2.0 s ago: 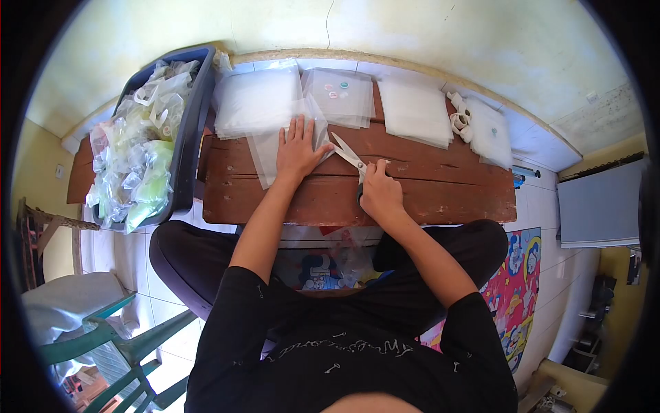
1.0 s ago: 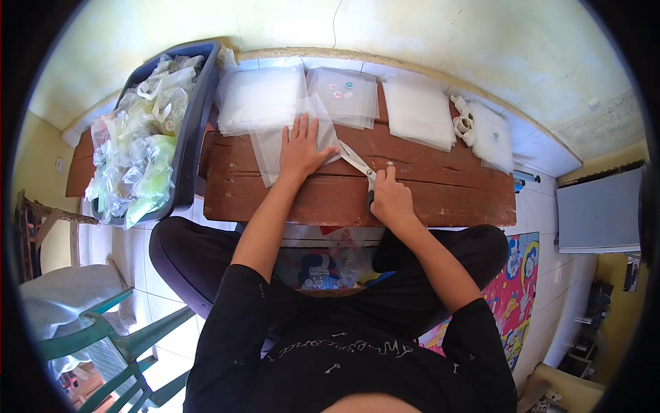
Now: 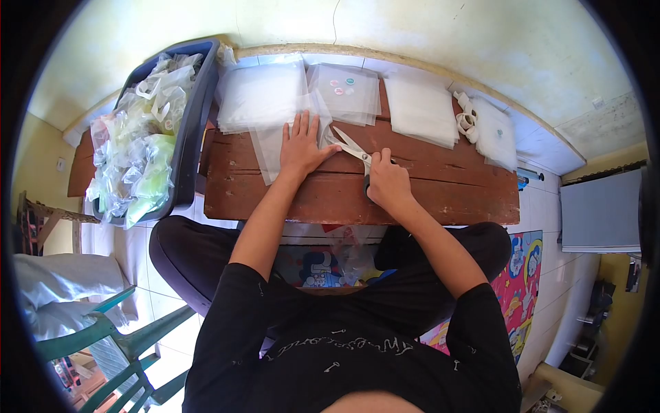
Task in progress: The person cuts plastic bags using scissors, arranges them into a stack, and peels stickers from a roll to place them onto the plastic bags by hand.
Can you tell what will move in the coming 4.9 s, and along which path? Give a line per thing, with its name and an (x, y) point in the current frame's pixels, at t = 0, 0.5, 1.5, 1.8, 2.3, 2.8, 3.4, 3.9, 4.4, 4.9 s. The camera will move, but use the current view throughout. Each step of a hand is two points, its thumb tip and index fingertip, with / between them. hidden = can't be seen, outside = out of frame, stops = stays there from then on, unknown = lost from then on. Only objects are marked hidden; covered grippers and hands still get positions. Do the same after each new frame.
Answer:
black-handled scissors: (367, 160) (371, 162) (372, 168) (373, 168) (365, 162) (372, 173) (360, 160) (370, 162) (366, 155) (372, 147)
right hand: (377, 176)/(380, 165) (382, 178)/(385, 168) (382, 185)/(384, 176) (382, 186)/(385, 177) (373, 177)/(377, 169) (380, 190)/(384, 181) (367, 177)/(372, 167) (379, 176)/(382, 167) (379, 169)/(380, 159) (386, 161)/(386, 150)

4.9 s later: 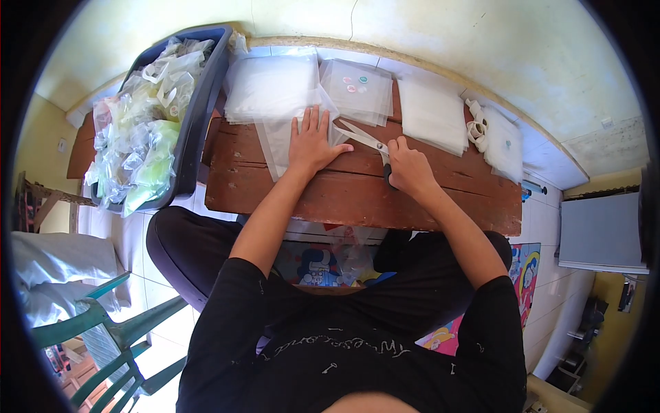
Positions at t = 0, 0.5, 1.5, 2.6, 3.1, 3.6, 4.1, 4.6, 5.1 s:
black-handled scissors: (383, 149) (368, 153) (369, 162) (374, 163) (366, 154) (370, 154) (367, 146) (372, 152) (366, 139)
right hand: (396, 164)/(396, 153) (376, 171)/(380, 160) (375, 183)/(381, 171) (379, 181)/(384, 171) (372, 173)/(377, 163) (374, 170)/(380, 161) (373, 162)/(378, 154) (378, 167)/(382, 159) (375, 156)/(379, 147)

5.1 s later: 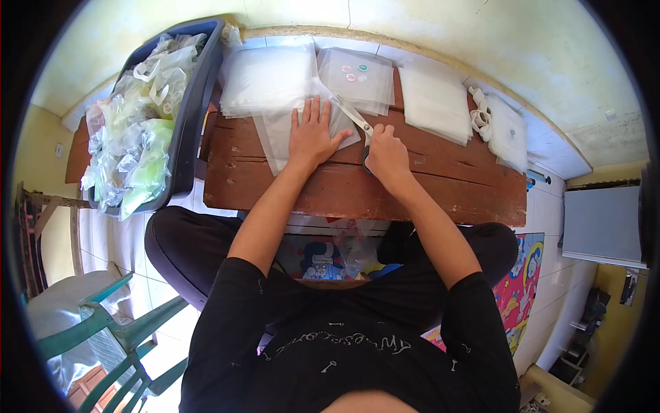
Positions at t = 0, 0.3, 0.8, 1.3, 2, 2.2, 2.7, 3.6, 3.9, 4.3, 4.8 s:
black-handled scissors: (368, 130) (367, 126) (362, 113) (359, 99) (391, 122) (404, 150) (397, 149) (397, 159) stops
clear plastic bag: (304, 125) (304, 125) (303, 125) (306, 124) (306, 126) (307, 128) (353, 118) (333, 155) (321, 123) (280, 73) (271, 79)
right hand: (377, 146)/(381, 137) (376, 142)/(380, 132) (373, 129)/(376, 119) (367, 113)/(372, 103) (395, 134)/(401, 126) (406, 160)/(412, 153) (400, 168)/(405, 157) (367, 140)/(364, 141) (367, 109)/(365, 108) (324, 60)/(324, 58) (303, 68)/(311, 62)

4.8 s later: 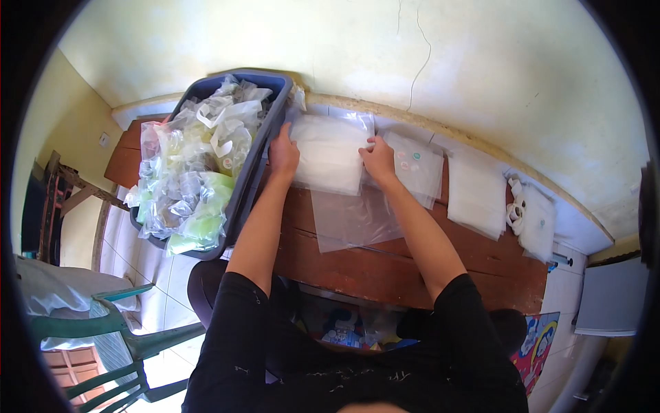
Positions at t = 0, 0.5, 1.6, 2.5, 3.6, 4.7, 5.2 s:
clear plastic bag: (355, 215) (360, 227) (445, 253) (483, 198) (493, 210) (479, 194) (477, 192)
left hand: (292, 139)/(289, 123) (364, 224)/(361, 216) (397, 245)/(388, 234) (454, 188)/(450, 190) (481, 180)/(478, 183) (467, 210)/(472, 191) (468, 205)/(467, 186)
right hand: (362, 150)/(370, 144) (381, 220)/(391, 210) (457, 244)/(455, 227) (495, 207)/(493, 208) (521, 210)/(511, 205) (488, 219)/(498, 209) (490, 220)/(501, 210)

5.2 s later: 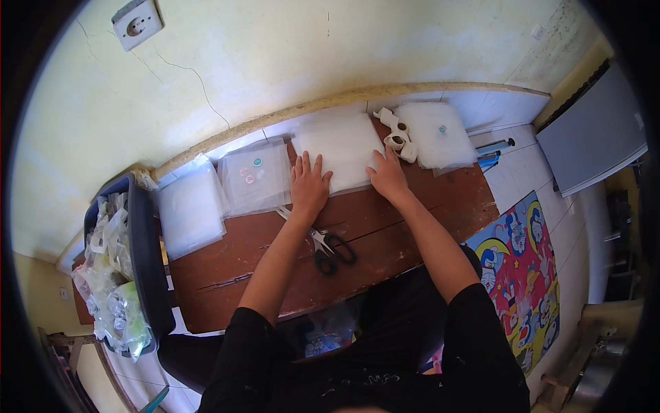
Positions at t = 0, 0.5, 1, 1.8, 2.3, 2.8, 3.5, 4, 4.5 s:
left hand: (330, 173)/(319, 155) (307, 191)/(296, 175) (231, 247)/(225, 237) (166, 218)/(152, 221) (171, 220)/(159, 218) (175, 222)/(160, 218) (175, 221)/(161, 222) (176, 220)/(159, 221) (171, 240)/(183, 238)
right hand: (368, 169)/(377, 151) (350, 178)/(355, 161) (277, 244)/(276, 231) (206, 179)/(214, 163) (199, 176)/(205, 170) (204, 182)/(207, 174) (198, 189)/(208, 176) (200, 203)/(205, 193) (211, 217)/(210, 206)

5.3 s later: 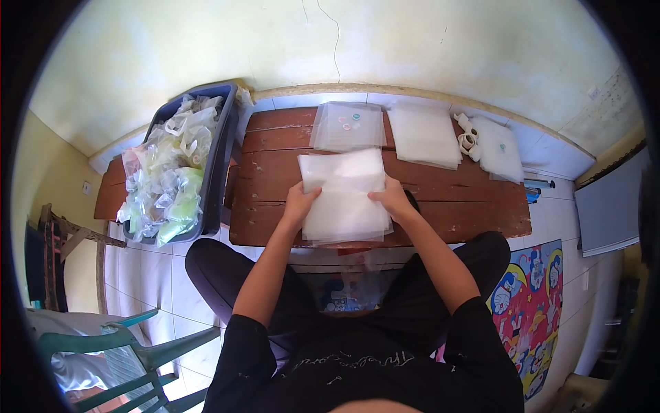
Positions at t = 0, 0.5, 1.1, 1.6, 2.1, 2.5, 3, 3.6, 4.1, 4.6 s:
left hand: (321, 186)/(320, 182) (312, 182)/(315, 177) (316, 188)/(311, 185) (309, 188)/(293, 170) (315, 184)/(297, 164) (336, 179)/(324, 163) (427, 155)/(424, 149) (465, 148)/(462, 141) (465, 147)/(463, 142) (460, 136)/(459, 134)
right hand: (369, 193)/(367, 178) (366, 190)/(364, 181) (363, 194)/(365, 182) (364, 195)/(372, 170) (371, 190)/(376, 168) (375, 187)/(379, 174) (462, 170)/(465, 167) (479, 151)/(482, 148) (468, 149)/(471, 145) (464, 141)/(467, 139)

